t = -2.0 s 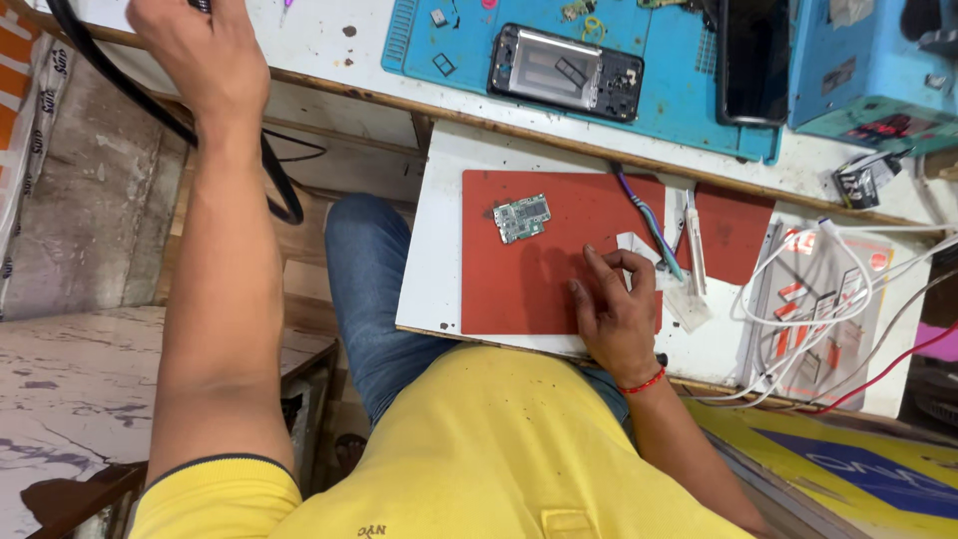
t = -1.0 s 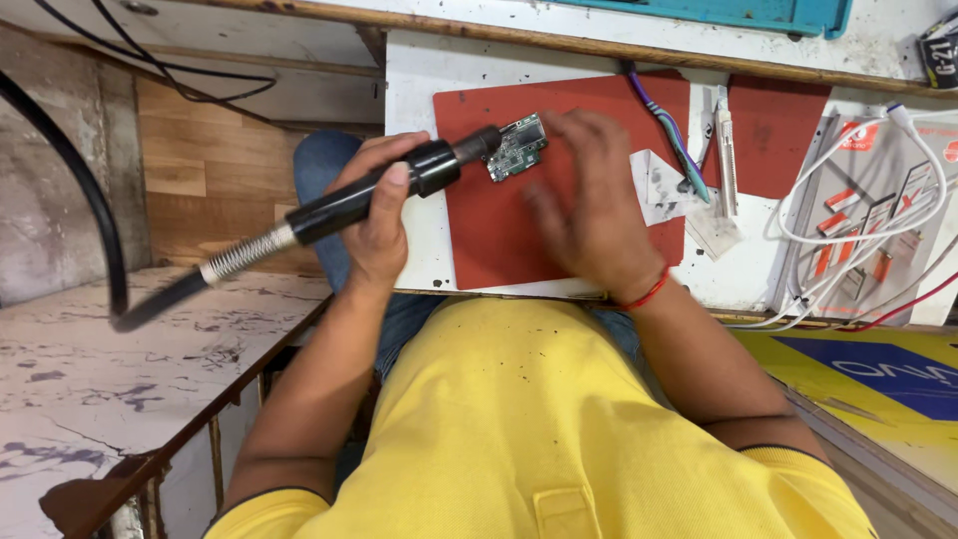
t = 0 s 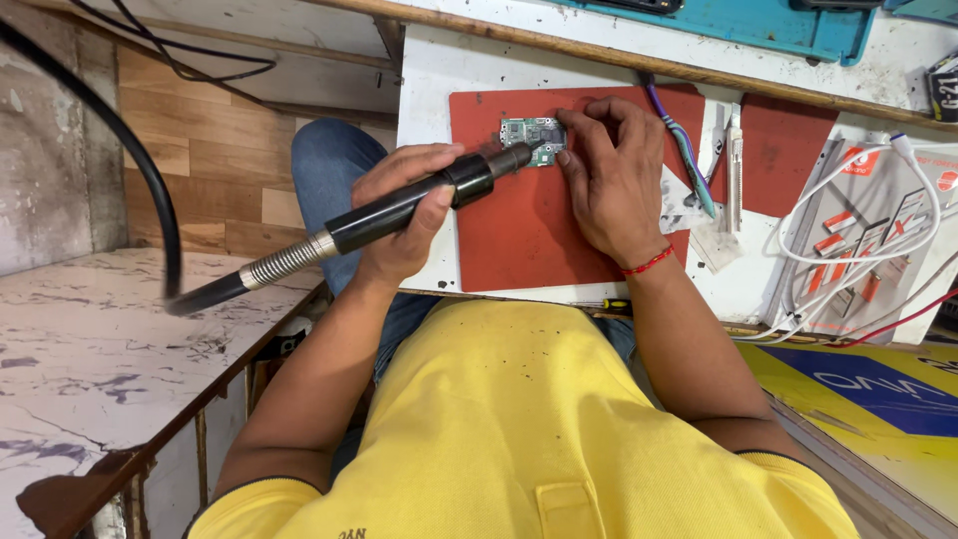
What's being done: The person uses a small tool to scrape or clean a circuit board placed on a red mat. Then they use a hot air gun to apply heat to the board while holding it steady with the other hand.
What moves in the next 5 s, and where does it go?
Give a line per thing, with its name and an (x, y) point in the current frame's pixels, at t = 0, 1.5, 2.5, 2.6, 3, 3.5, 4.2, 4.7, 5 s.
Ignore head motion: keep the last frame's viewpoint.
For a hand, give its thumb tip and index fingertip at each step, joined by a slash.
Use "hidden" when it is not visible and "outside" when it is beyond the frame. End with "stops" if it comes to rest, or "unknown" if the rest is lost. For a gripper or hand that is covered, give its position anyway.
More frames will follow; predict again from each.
black hot air gun: (400, 210) (404, 206) (414, 218) (414, 219) (405, 204) (418, 212) (424, 216) (407, 210) (404, 200)
left hand: (444, 182)/(447, 149) (462, 196)/(457, 163) (474, 206)/(473, 173) (472, 206)/(471, 174) (468, 194)/(463, 160) (477, 202)/(472, 161) (479, 198)/(474, 159) (462, 197)/(456, 159) (461, 187)/(456, 154)

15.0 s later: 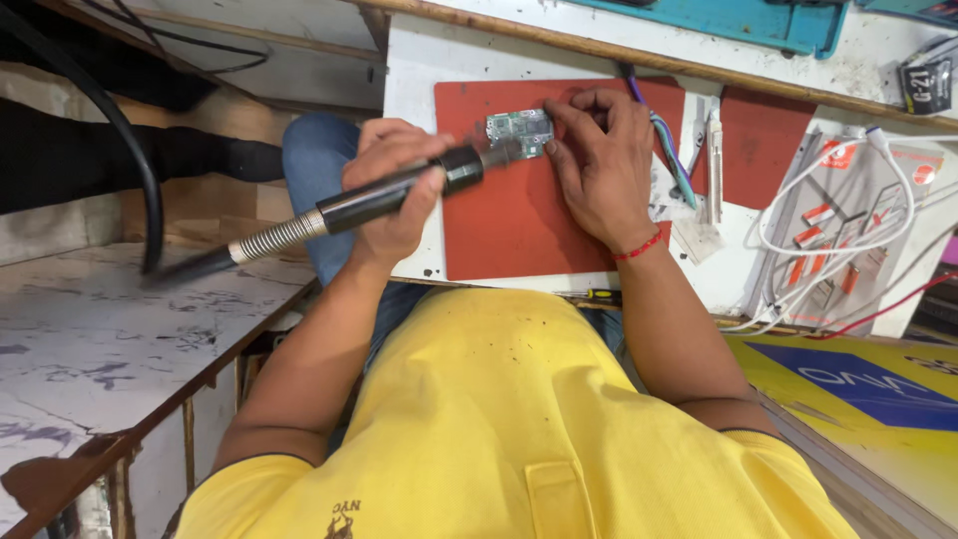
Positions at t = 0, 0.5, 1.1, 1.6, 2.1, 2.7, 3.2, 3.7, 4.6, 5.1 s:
black hot air gun: (391, 195) (388, 185) (406, 202) (394, 199) (395, 193) (404, 200) (399, 195) (401, 193) (409, 201) (408, 206)
left hand: (446, 183)/(441, 156) (445, 174)/(439, 141) (455, 181)/(450, 146) (442, 176)/(439, 143) (449, 180)/(443, 146) (456, 180)/(451, 144) (452, 181)/(446, 147) (457, 181)/(453, 148) (465, 191)/(461, 157) (460, 192)/(458, 161)

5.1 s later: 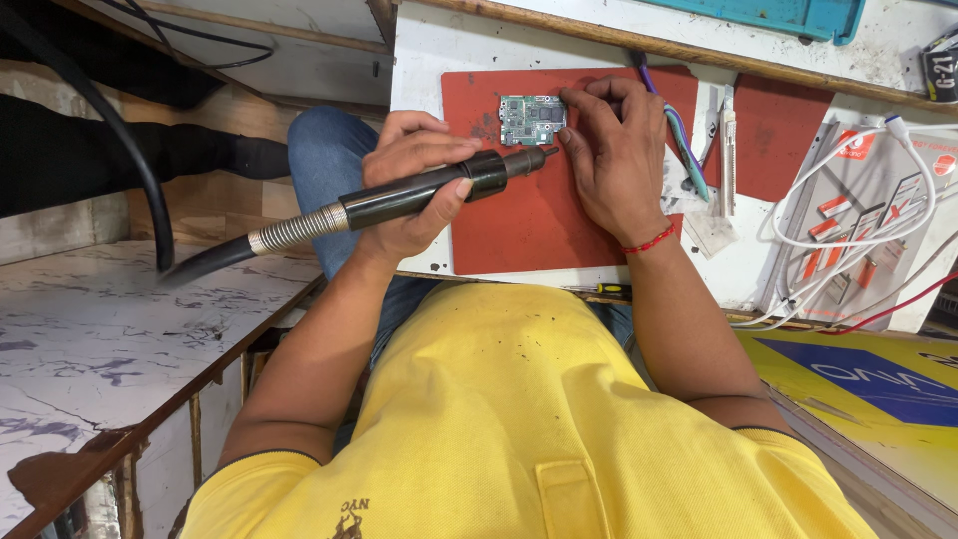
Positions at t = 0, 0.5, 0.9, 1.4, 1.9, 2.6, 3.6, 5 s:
black hot air gun: (415, 195) (407, 179) (405, 180) (400, 176) (397, 183) (401, 181) (428, 181) (398, 179)
small green circuit board: (533, 118) (522, 139) (523, 135) (527, 131) (524, 125) (531, 124) (542, 120) (520, 124)
left hand: (468, 180)/(466, 148) (463, 166)/(458, 133) (460, 164)/(452, 129) (458, 162)/(451, 126) (455, 166)/(448, 133) (453, 167)/(445, 136) (456, 164)/(454, 132) (451, 168)/(444, 133)
right hand: (563, 133)/(564, 97) (552, 149)/(552, 114) (553, 145)/(553, 110) (552, 144)/(551, 101) (554, 140)/(554, 100) (562, 138)/(560, 100) (576, 135)/(585, 90) (549, 141)/(554, 103)

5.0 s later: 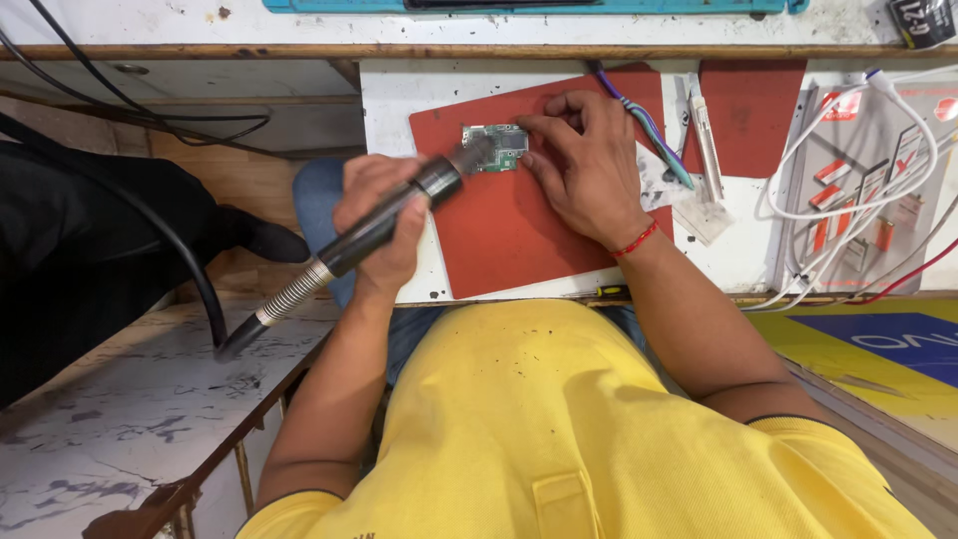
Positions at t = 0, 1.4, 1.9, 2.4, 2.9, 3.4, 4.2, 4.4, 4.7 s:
small green circuit board: (495, 147) (493, 145) (492, 142) (509, 125) (493, 150) stops
right hand: (528, 158)/(524, 122) (526, 151)/(522, 117) (526, 155)/(518, 117) (540, 138)/(540, 103) (524, 157)/(517, 122) stops

